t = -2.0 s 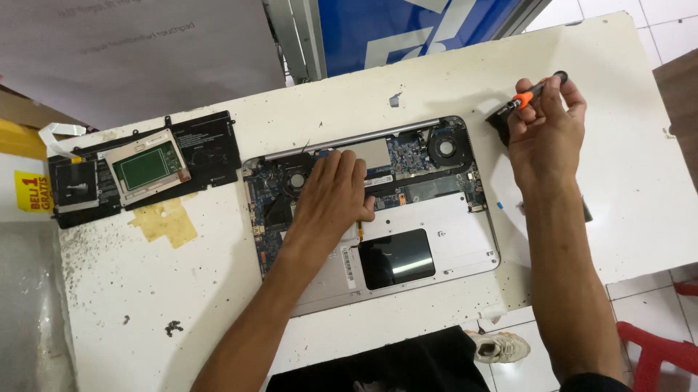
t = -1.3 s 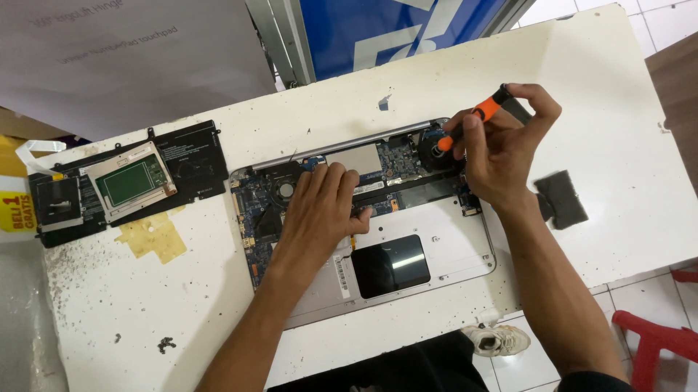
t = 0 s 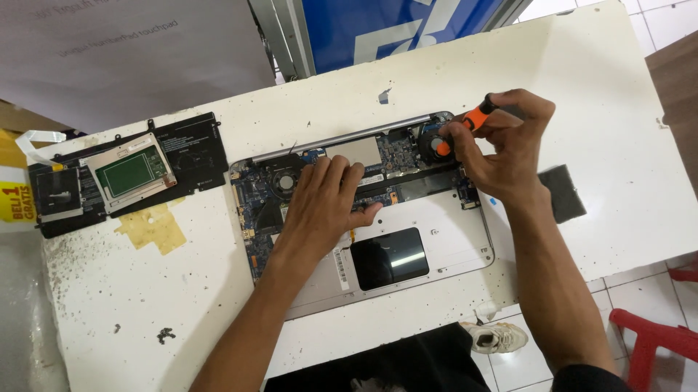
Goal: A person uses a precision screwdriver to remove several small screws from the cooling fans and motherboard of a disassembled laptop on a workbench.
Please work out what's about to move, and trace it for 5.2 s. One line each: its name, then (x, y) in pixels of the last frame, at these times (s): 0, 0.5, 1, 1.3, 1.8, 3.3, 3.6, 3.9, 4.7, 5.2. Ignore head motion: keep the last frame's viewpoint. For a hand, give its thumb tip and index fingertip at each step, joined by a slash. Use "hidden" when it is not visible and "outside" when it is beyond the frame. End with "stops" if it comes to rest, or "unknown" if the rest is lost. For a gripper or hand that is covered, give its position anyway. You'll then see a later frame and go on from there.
orange and black precision screwdriver: (471, 121) (464, 150) (433, 163) (433, 163) (434, 166) (440, 159) (433, 160) stops
left hand: (379, 205)/(360, 174) (376, 203)/(354, 174) (373, 206)/(352, 179) (370, 208)/(350, 183) (369, 203)/(353, 185) (397, 216)/(406, 176) stops
right hand: (452, 126)/(494, 98) (438, 138)/(472, 114) (428, 159)/(464, 172) (445, 174)/(443, 153) (428, 154)/(490, 179) (495, 143)/(474, 145) (436, 182)/(446, 153) (442, 172)/(436, 164) (470, 175)/(456, 163) (472, 180)/(445, 155)

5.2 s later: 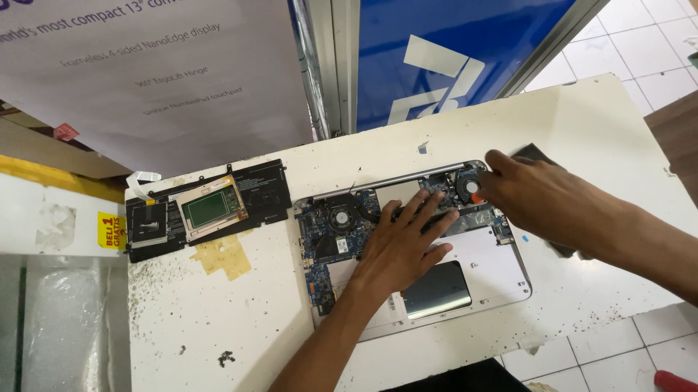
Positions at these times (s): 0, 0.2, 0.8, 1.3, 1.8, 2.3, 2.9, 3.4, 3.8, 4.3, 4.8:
right hand: (512, 212)/(487, 192) (541, 231)/(475, 194) (510, 214)/(481, 194) (510, 215)/(476, 191) (482, 220)/(478, 179) (517, 210)/(507, 199) (522, 210)/(493, 193) (504, 217)/(486, 192) (512, 218)/(486, 192) (514, 219)/(490, 190) (512, 216)/(482, 186)

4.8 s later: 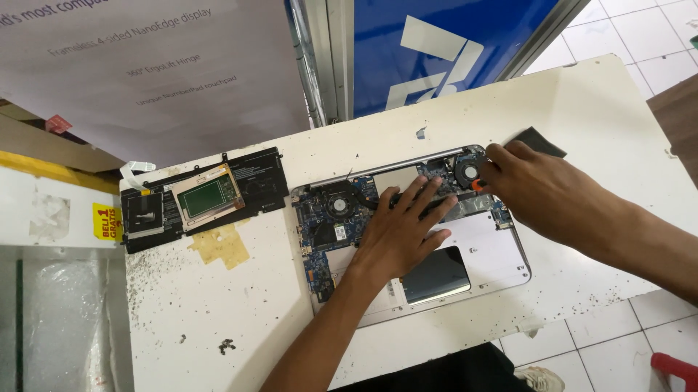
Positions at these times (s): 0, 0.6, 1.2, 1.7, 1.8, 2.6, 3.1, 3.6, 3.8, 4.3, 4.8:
right hand: (512, 197)/(482, 167) (508, 199)/(480, 173) (515, 196)/(468, 178) (464, 198)/(464, 175) (466, 180)/(514, 210) (486, 192)/(475, 184) (494, 196)/(492, 191) (470, 191)/(487, 185) (464, 194)/(474, 176) (459, 198)/(483, 173) (474, 194)/(486, 175)

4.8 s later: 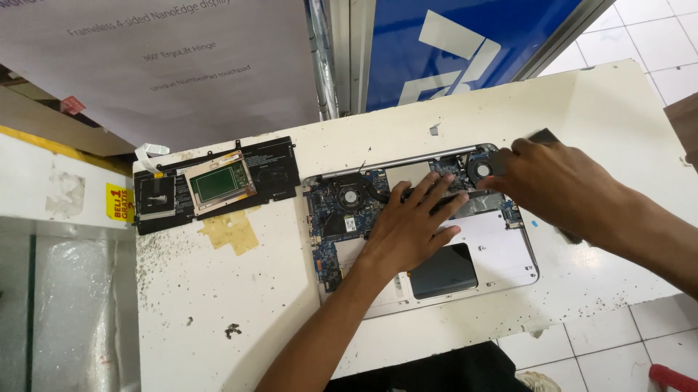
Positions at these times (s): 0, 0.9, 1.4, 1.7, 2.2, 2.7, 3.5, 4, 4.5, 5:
right hand: (488, 192)/(500, 173) (480, 195)/(484, 173) (478, 188)/(487, 174) (494, 187)/(485, 186) (496, 181)/(488, 181) (495, 186)/(485, 175) (484, 182)/(493, 188) (486, 182)/(502, 186) (486, 175)/(509, 191) (479, 187)/(473, 170)

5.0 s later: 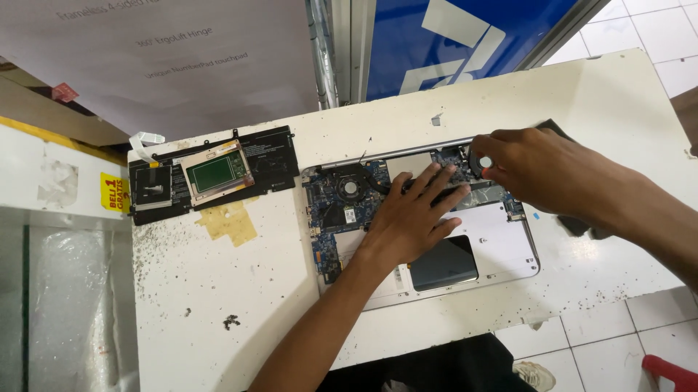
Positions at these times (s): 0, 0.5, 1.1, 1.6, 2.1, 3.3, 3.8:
right hand: (482, 177)/(476, 160) (491, 163)/(533, 183) (464, 165)/(483, 163) (494, 165)/(499, 160) (517, 168)/(524, 176) (499, 176)/(538, 179) (497, 180)/(506, 169)

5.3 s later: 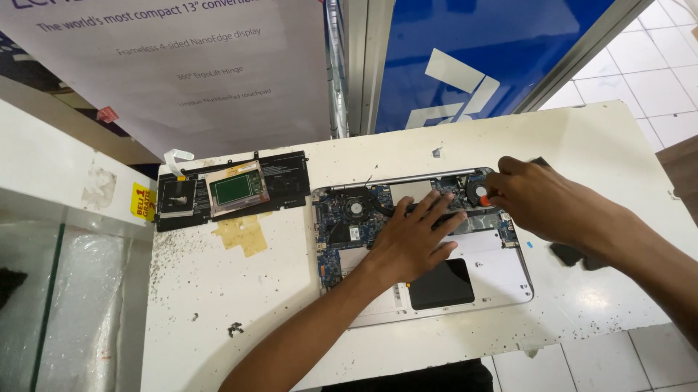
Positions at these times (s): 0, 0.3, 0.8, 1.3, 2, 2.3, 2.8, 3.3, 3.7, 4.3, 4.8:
right hand: (493, 199)/(488, 197) (506, 201)/(506, 194) (503, 203)/(494, 197) (487, 195)/(522, 212) (513, 210)/(492, 196) (502, 215)/(487, 190) (518, 210)/(491, 193) (507, 209)/(492, 196) (497, 213)/(500, 199) (502, 210)/(495, 204) (491, 215)/(481, 197)

